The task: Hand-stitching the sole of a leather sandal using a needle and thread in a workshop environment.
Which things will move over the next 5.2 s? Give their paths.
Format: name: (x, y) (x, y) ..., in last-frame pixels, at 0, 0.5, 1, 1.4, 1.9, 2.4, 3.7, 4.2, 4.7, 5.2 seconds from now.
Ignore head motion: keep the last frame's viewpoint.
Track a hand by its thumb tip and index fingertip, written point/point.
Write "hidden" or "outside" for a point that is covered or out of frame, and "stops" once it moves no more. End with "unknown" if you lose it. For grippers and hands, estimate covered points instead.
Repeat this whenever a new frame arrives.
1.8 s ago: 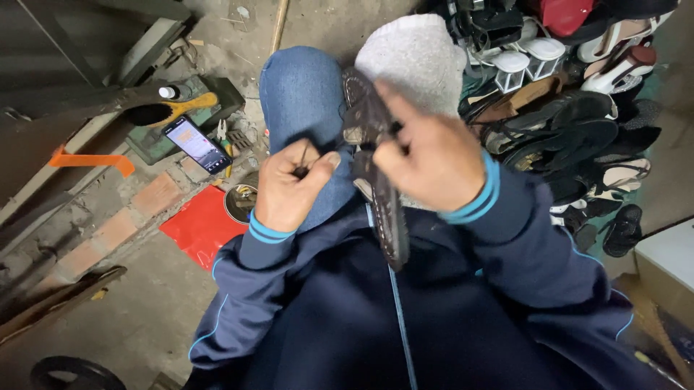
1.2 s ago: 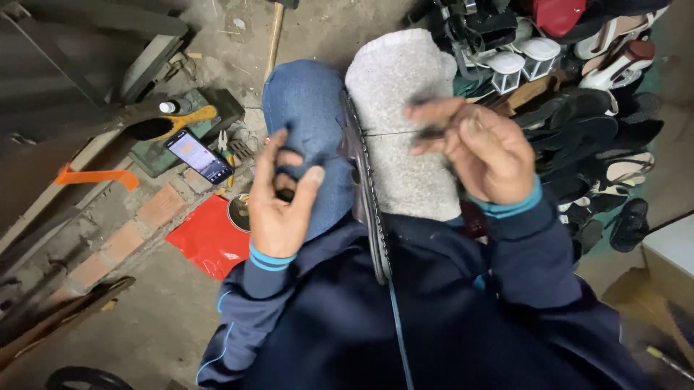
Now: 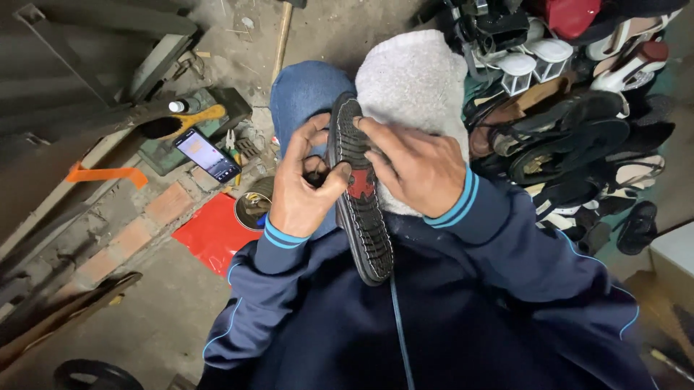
dark brown leather sandal: (359, 188) (356, 188) (357, 187) (356, 185) (356, 186) (359, 186) (465, 177) (464, 176) (490, 166) (489, 165)
stitching awl: (314, 172) (312, 172) (313, 171) (312, 171) (312, 172) (318, 171) (339, 167) hidden hidden hidden
left hand: (342, 165)/(326, 116) (340, 164)/(325, 117) (340, 163)/(327, 116) (337, 162)/(323, 114) (338, 161)/(325, 113) (342, 164)/(329, 115) (351, 173)/(346, 130) (374, 166)/(400, 129) (408, 170)/(426, 141) (410, 143)/(406, 128)
right hand: (374, 148)/(355, 116) (376, 148)/(360, 150) (359, 151)/(353, 128) (358, 141)/(351, 125) (373, 148)/(372, 149) (442, 166)/(443, 166) (455, 224)/(528, 162) (459, 225)/(515, 180) (490, 210)/(549, 147) (486, 207)/(544, 150)

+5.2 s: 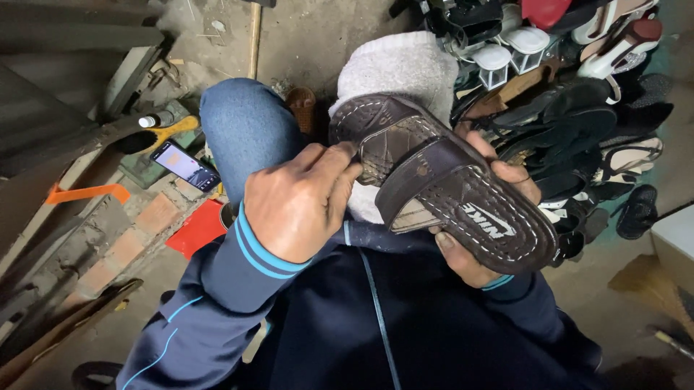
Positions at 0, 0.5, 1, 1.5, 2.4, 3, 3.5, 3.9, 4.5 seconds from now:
dark brown leather sandal: (440, 184) (446, 179) (370, 197) (327, 224) (329, 227) (332, 216) (334, 217) (332, 218) (318, 226)
stitching awl: hidden hidden (322, 157) (306, 166) (277, 182) (288, 168) (297, 166) (304, 165) (314, 163)
left hand: (356, 166)/(352, 150) (358, 166)/(358, 151) (315, 175)/(324, 163) (285, 168)/(299, 168) (277, 179)/(291, 152) (292, 167)/(303, 144) (296, 171)/(308, 151) (301, 164)/(315, 158) (284, 184)/(288, 164)
right hand: (440, 227)/(494, 168) (455, 226)/(514, 163) (363, 218)/(381, 172) (341, 210)/(323, 176) (353, 217)/(321, 194) (359, 206)/(327, 183) (354, 206)/(328, 184) (356, 209)/(325, 188) (405, 212)/(405, 137)

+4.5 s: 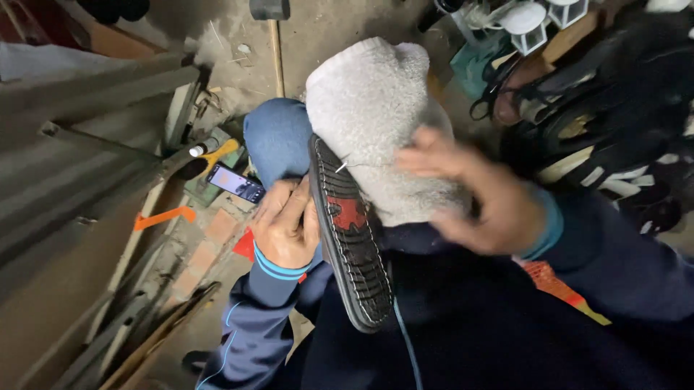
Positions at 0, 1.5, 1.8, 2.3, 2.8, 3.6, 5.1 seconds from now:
dark brown leather sandal: (349, 232) (344, 259) (344, 259) (344, 259) (344, 259) (344, 259) (331, 255)
stitching awl: (339, 169) hidden (334, 182) (334, 182) (334, 182) (334, 182) (314, 211)
dark sewing thread: (371, 165) (436, 154) (409, 112) (383, 137) (397, 125) (390, 127) (347, 168)
left hand: (309, 197)/(312, 176) (407, 182)/(426, 161) (350, 132)/(354, 132) (370, 139)/(380, 140) (361, 134)/(360, 135) (344, 154)/(345, 153) (319, 205)/(315, 169)
right hand: (430, 213)/(417, 136) (484, 147)/(471, 122) outside/(690, 57) (410, 177)/(395, 126) (502, 108)/(484, 107) (513, 66)/(494, 71) (373, 175)/(359, 164)

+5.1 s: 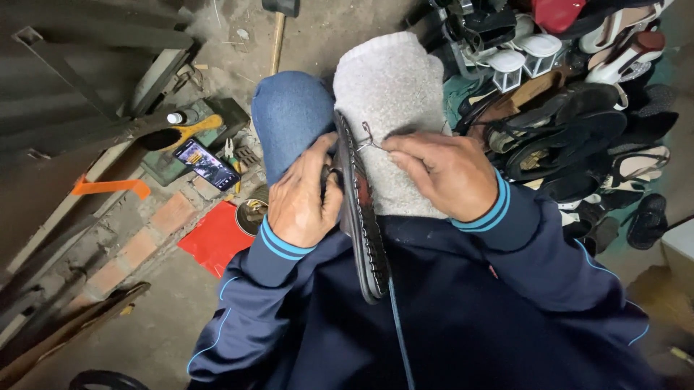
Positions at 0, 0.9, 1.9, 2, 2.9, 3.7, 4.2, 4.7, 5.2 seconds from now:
dark brown leather sandal: (360, 206) (363, 200) (357, 196) stops
stitching awl: (330, 175) (326, 168) (311, 177) (311, 178) (311, 176) (312, 176) (305, 180) stops
dark sewing thread: (370, 139) (375, 139) (369, 135) (369, 135) (364, 140) (368, 137) (380, 141) (413, 125) (390, 139)
left hand: (330, 174)/(336, 135) (333, 171)/(333, 144) (329, 175)/(318, 156) (330, 175)/(318, 154) (331, 174)/(320, 154) (334, 173)/(322, 154) (329, 178)/(312, 165) (321, 174)/(313, 169) (321, 178)/(319, 170)
right hand: (392, 149)/(380, 137) (392, 150)/(380, 148) (368, 149)/(357, 148) (370, 148)/(356, 147) (378, 141)/(368, 138) (378, 149)/(366, 146) (410, 137)/(401, 140) (548, 83)/(544, 84) (551, 111)/(542, 105)

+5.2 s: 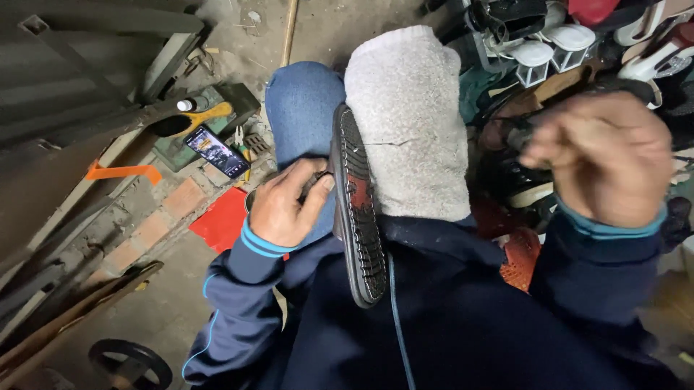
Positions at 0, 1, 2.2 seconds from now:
dark sewing thread: (399, 143) (400, 126) (402, 128)
left hand: (326, 180)/(325, 170) (334, 174)/(333, 164) (333, 175)/(311, 186)
right hand: (574, 122)/(564, 116) (371, 157)/(362, 143) (379, 164)/(365, 156)

